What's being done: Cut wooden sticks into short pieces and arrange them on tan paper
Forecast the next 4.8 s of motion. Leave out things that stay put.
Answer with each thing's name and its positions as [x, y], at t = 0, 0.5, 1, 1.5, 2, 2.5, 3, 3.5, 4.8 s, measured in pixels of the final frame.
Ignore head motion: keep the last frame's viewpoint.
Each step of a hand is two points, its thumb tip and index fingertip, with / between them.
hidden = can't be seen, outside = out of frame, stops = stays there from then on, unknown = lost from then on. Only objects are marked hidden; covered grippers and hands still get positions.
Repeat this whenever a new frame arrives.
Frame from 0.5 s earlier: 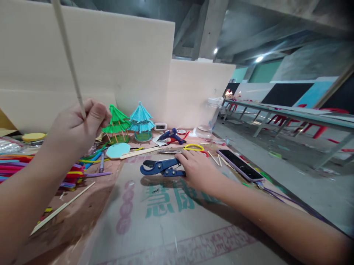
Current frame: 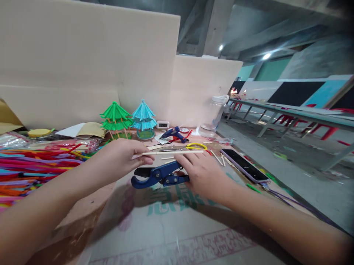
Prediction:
blue pipe cutter: [160, 175] [167, 172] [178, 163] [185, 143] [177, 153] [176, 156] [177, 158] [177, 164] [180, 167]
wooden stick: [166, 152] [174, 171] [204, 139] [169, 112] [184, 134] [191, 154] [194, 155] [198, 166] [202, 171]
left hand: [153, 158]/[147, 164] [146, 164]/[148, 168] [173, 165]/[178, 164] [146, 132]/[153, 135] [154, 141]/[158, 150] [156, 161]/[164, 168] [153, 162]/[160, 175] [155, 164]/[158, 179] [152, 169]/[178, 172]
right hand: [184, 173]/[176, 161] [186, 170]/[177, 161] [183, 170]/[178, 157] [183, 155]/[183, 140] [189, 160]/[183, 144] [190, 160]/[184, 142] [192, 160]/[186, 142] [193, 163]/[187, 144] [191, 164]/[191, 144]

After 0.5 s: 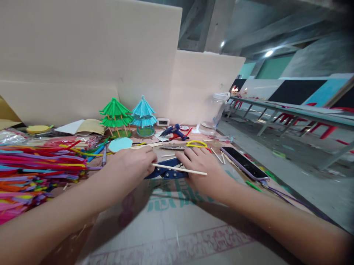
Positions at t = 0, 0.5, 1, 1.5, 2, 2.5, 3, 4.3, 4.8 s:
blue pipe cutter: [167, 169] [179, 160] [185, 140] [177, 151] [177, 153] [178, 155] [178, 162] [181, 164] [181, 163]
wooden stick: [174, 169] [207, 135] [170, 109] [186, 131] [192, 151] [195, 152] [199, 163] [203, 169] [204, 166]
left hand: [146, 161]/[148, 165] [174, 162]/[179, 161] [146, 128]/[154, 132] [154, 138]/[158, 147] [157, 158]/[164, 165] [154, 159]/[161, 172] [156, 161]/[159, 176] [152, 166]/[179, 169] [153, 168]/[164, 178]
right hand: [186, 168]/[178, 158] [184, 168]/[178, 155] [183, 153]/[184, 138] [190, 157]/[184, 141] [190, 157]/[184, 140] [192, 157]/[187, 139] [193, 160]/[188, 141] [192, 161]/[192, 141] [196, 158]/[191, 145]

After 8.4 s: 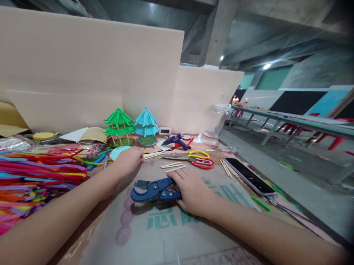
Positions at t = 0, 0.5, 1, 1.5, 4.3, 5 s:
blue pipe cutter: [156, 191] [155, 195] [178, 163] [177, 167] [185, 188] [181, 182]
wooden stick: [156, 153] [161, 138] [171, 137] [184, 151] [211, 198] [196, 176]
left hand: [144, 161]/[143, 155] [149, 144]/[151, 145] [154, 153]/[156, 159] [156, 159]/[162, 161] [163, 200]/[173, 210] [168, 189]/[176, 175]
right hand: [176, 195]/[167, 177] [177, 196]/[166, 178] [181, 175]/[178, 156] [184, 174]/[181, 155] [189, 176]/[190, 161] [189, 180]/[184, 169]

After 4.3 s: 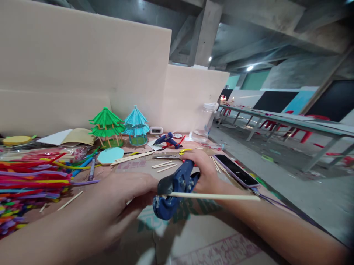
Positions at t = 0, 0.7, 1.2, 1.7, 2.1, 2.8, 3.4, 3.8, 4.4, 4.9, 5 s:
blue pipe cutter: [176, 187] [172, 181] [164, 175] [163, 170] [147, 213] [141, 217] [144, 217] stops
wooden stick: [199, 196] [185, 174] [141, 190] [139, 182] [125, 174] [183, 158] hidden hidden hidden hidden hidden
left hand: [153, 202]/[163, 210] [157, 190]/[166, 174] [152, 184]/[167, 160] [148, 175]/[159, 153] [143, 165]/[146, 157] [193, 155]/[196, 143] [164, 163]/[167, 149] [168, 151]/[167, 150] [134, 159]/[133, 154] stops
right hand: [180, 175]/[180, 160] [180, 179]/[175, 168] [165, 200]/[169, 197] [164, 196]/[173, 193] [165, 202]/[159, 188] [162, 208]/[155, 191] [163, 208]/[155, 192] [163, 206]/[156, 193] stops

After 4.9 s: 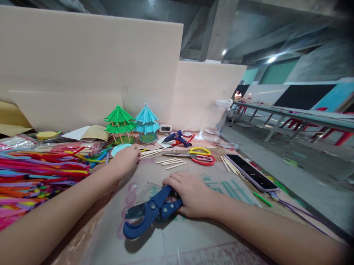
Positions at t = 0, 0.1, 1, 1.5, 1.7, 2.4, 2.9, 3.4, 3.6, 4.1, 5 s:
blue pipe cutter: [154, 211] [154, 210] [182, 156] [182, 163] [185, 167] [187, 171] [188, 172] [188, 173] [188, 173] [189, 174] hidden
wooden stick: [155, 151] [155, 151] [183, 131] [197, 166] [207, 176] [211, 181] [212, 181] [212, 182] [212, 183] [211, 183] [154, 177]
left hand: [146, 157]/[146, 151] [146, 155]/[145, 150] [162, 148]/[164, 152] [161, 163]/[178, 165] [164, 167]/[179, 172] [164, 172]/[178, 176] [165, 173]/[170, 184] unknown
right hand: [173, 202]/[164, 188] [174, 202]/[164, 187] [194, 162]/[189, 144] [197, 162]/[191, 144] [195, 162]/[193, 143] [195, 163]/[196, 143] [193, 166]/[197, 142] [194, 166]/[196, 142] [194, 165]/[196, 143] [193, 168]/[197, 149] unknown

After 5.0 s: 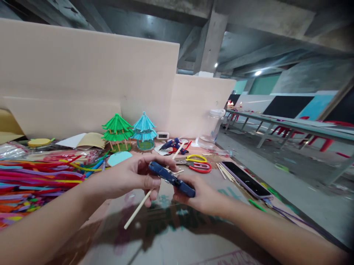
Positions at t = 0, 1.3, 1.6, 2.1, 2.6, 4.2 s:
blue pipe cutter: hidden [151, 232] [151, 227] [152, 229] [154, 226] [176, 169]
wooden stick: [154, 187] [178, 175] [191, 166] hidden hidden hidden
wooden stick: hidden hidden hidden hidden [151, 159] [175, 151]
left hand: [165, 185]/[175, 168] [185, 176]/[191, 173] [202, 163]/[205, 154] [166, 156]/[168, 152] [142, 165]/[141, 159] [157, 169]/[156, 181]

